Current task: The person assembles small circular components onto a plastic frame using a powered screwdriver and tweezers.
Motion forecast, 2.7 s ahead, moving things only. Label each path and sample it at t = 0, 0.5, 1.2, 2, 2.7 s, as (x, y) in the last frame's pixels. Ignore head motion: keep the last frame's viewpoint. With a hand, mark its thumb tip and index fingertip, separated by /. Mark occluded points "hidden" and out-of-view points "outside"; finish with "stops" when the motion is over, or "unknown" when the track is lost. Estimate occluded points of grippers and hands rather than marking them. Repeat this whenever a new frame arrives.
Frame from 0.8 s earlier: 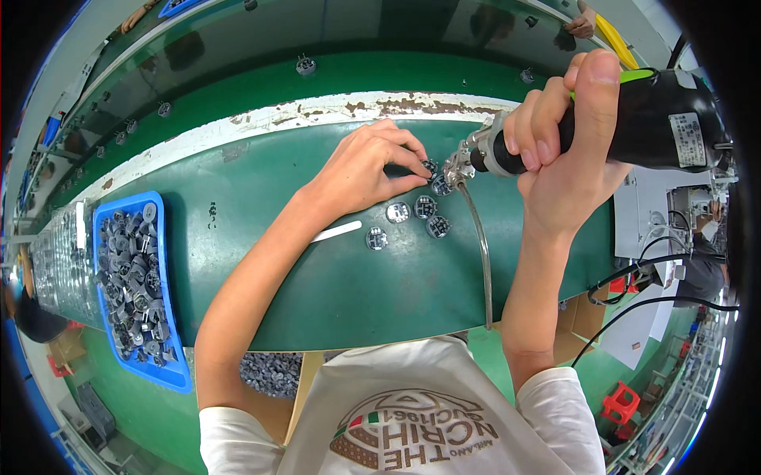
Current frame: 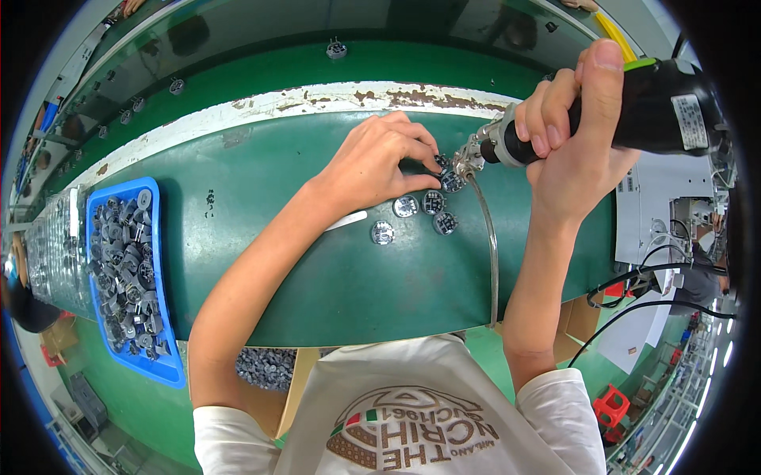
black powered screwdriver: (604, 115) (641, 155) (606, 109) (592, 90) (679, 319)
left hand: (429, 179)/(430, 169) (431, 173)/(436, 163) (429, 173)/(439, 164) (428, 174)/(436, 166) (467, 207)/(471, 147)
right hand: (612, 46)/(571, 72) (699, 105)/(646, 93) (611, 37)/(574, 73) (593, 25)/(565, 80) (699, 298)/(675, 283)

